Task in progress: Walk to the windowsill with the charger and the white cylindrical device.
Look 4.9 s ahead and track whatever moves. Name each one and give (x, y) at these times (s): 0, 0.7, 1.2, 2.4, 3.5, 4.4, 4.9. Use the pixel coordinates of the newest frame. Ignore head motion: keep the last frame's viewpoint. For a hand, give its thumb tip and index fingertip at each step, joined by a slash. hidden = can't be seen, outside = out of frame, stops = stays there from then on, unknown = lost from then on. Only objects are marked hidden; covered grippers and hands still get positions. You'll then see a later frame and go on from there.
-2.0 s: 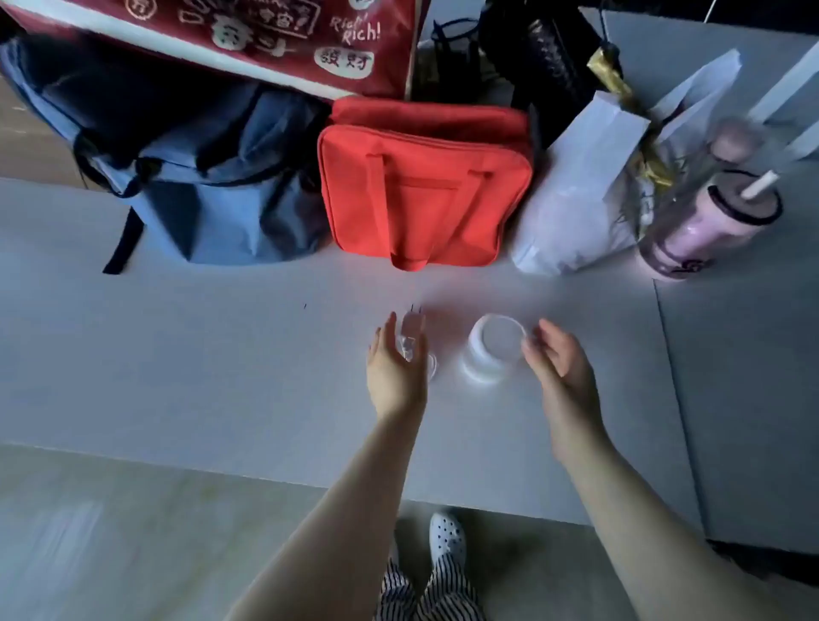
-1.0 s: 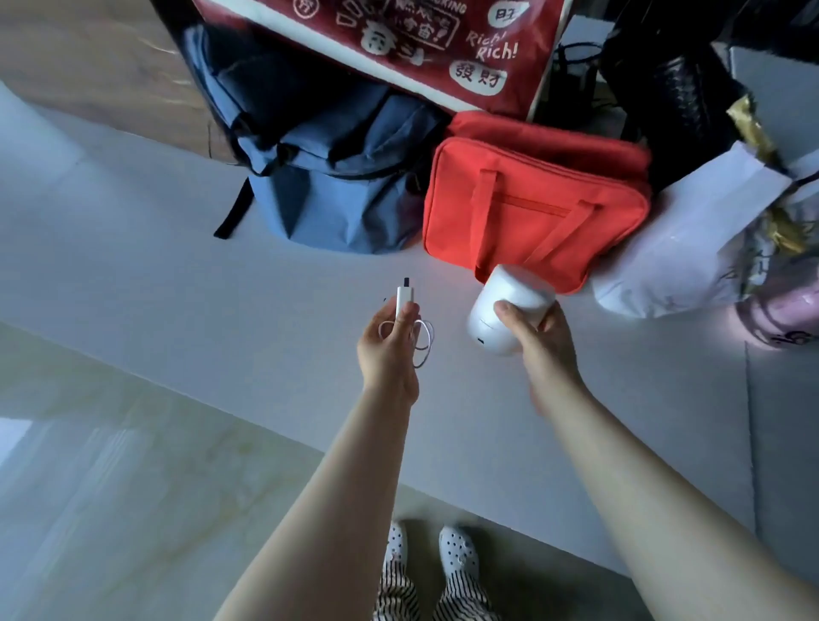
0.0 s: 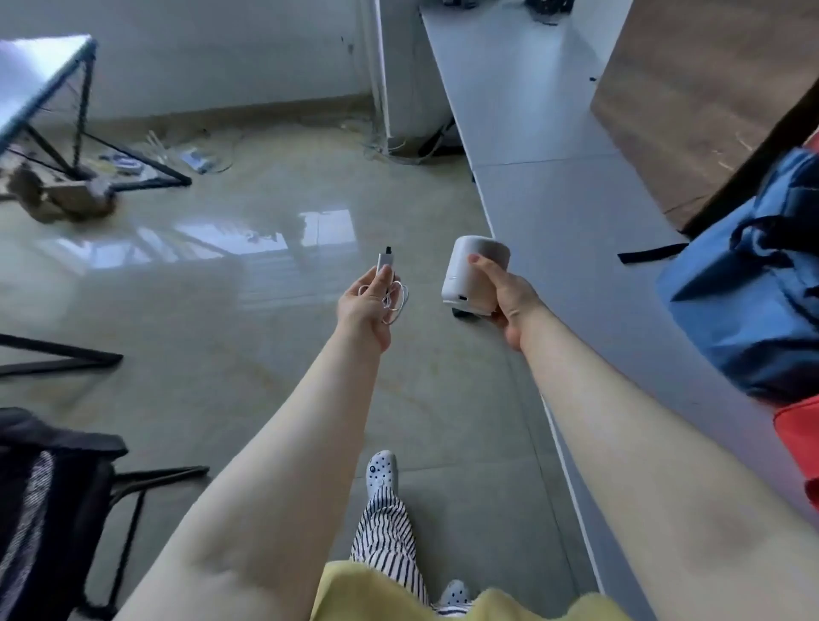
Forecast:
white charger with cable: (386, 270) (290, 160) (285, 109) (242, 9) outside outside outside
white cylindrical device: (475, 275) (362, 144) (334, 99) outside outside outside outside
left hand: (389, 271)/(385, 268) (290, 153)/(292, 162) (283, 103)/(284, 113) (242, 4)/(241, 11) outside outside outside
right hand: (465, 258)/(470, 272) (356, 131)/(372, 150) (329, 92)/(341, 109) outside/(286, 16) outside outside outside

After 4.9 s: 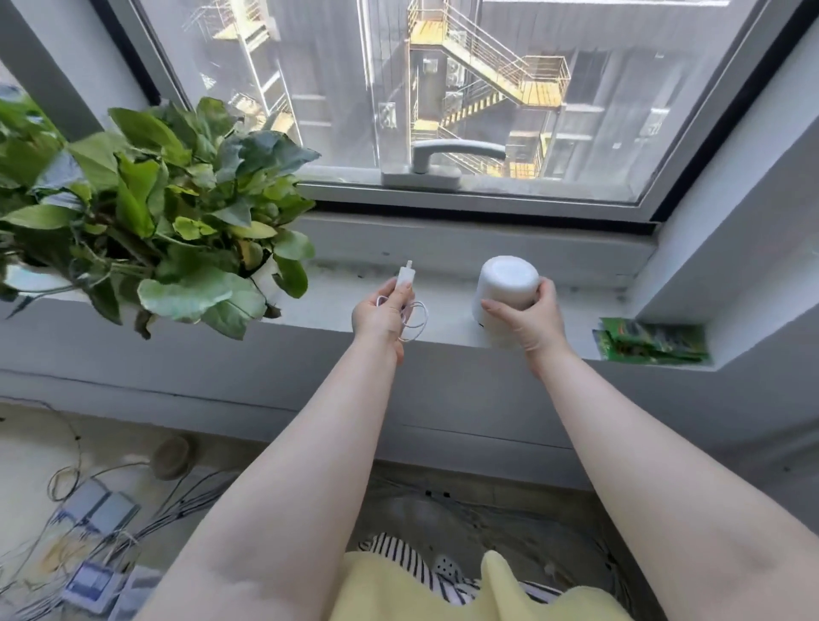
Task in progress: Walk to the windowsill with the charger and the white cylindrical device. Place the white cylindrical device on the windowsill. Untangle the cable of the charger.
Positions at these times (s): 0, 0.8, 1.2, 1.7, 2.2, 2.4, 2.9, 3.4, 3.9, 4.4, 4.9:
white charger with cable: (406, 282) (393, 255) (394, 243) (386, 243) (391, 243) (393, 245) (390, 244) (395, 254) (402, 268) (399, 255) (393, 251)
white cylindrical device: (505, 294) (495, 280) stops
left hand: (411, 284)/(400, 282) (398, 258)/(396, 255) (399, 245)/(412, 251) (391, 244)/(406, 248) (394, 245)/(409, 247) (396, 247)/(408, 249) (392, 246)/(406, 247) (397, 258)/(403, 249) (417, 284)/(419, 264) (414, 267)/(414, 238) (388, 239)/(407, 231)
right hand: (483, 304)/(518, 282) (509, 289)/(538, 261) (387, 292)/(385, 285) (404, 298)/(399, 289) (414, 281)/(403, 289) (403, 275)/(392, 287) (398, 276)/(403, 283) (435, 247)/(437, 255) (412, 233)/(413, 239) (405, 233)/(409, 236) (406, 248)/(407, 248)

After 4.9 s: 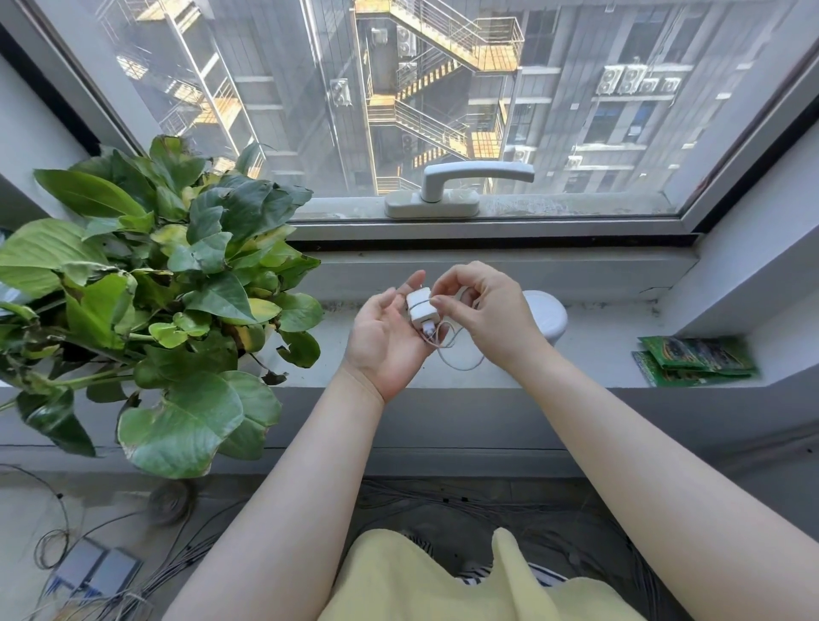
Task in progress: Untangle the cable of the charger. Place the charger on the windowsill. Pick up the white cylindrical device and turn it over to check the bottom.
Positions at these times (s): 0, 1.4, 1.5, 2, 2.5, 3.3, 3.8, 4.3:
white charger with cable: (422, 311) (405, 278) (399, 280) (398, 299) (406, 312) (429, 350) stops
white cylindrical device: (543, 321) (543, 321) (543, 321) (543, 321) (543, 321) (543, 321) (511, 319) (487, 316)
left hand: (408, 289)/(430, 277) (401, 280)/(428, 273) (398, 283)/(414, 276) (400, 303)/(391, 304) (411, 314)/(399, 315) (440, 288)/(433, 282) (497, 339)/(487, 299) (479, 335)/(469, 297)
right hand: (434, 302)/(435, 302) (436, 312)/(435, 316) (449, 303)/(450, 308) (447, 314)/(446, 318) (454, 328)/(451, 333) (479, 303)/(479, 291) (518, 327)/(525, 294) (489, 338)/(495, 293)

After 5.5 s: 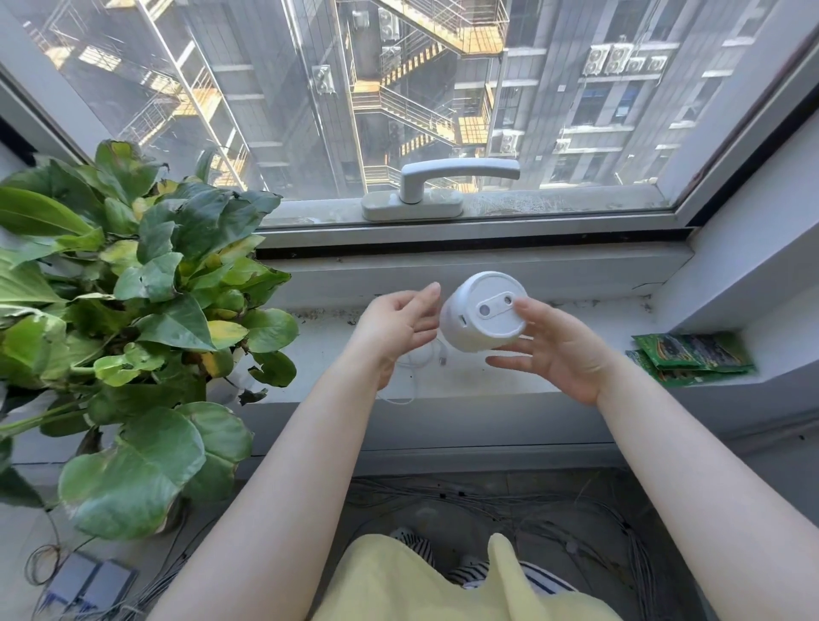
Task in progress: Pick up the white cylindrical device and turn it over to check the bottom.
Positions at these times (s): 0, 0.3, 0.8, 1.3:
left hand: (438, 287)/(441, 305) (459, 300)/(453, 327) (469, 302)/(446, 334) (469, 305)/(444, 337)
right hand: (508, 308)/(483, 309) (491, 296)/(475, 305) stops

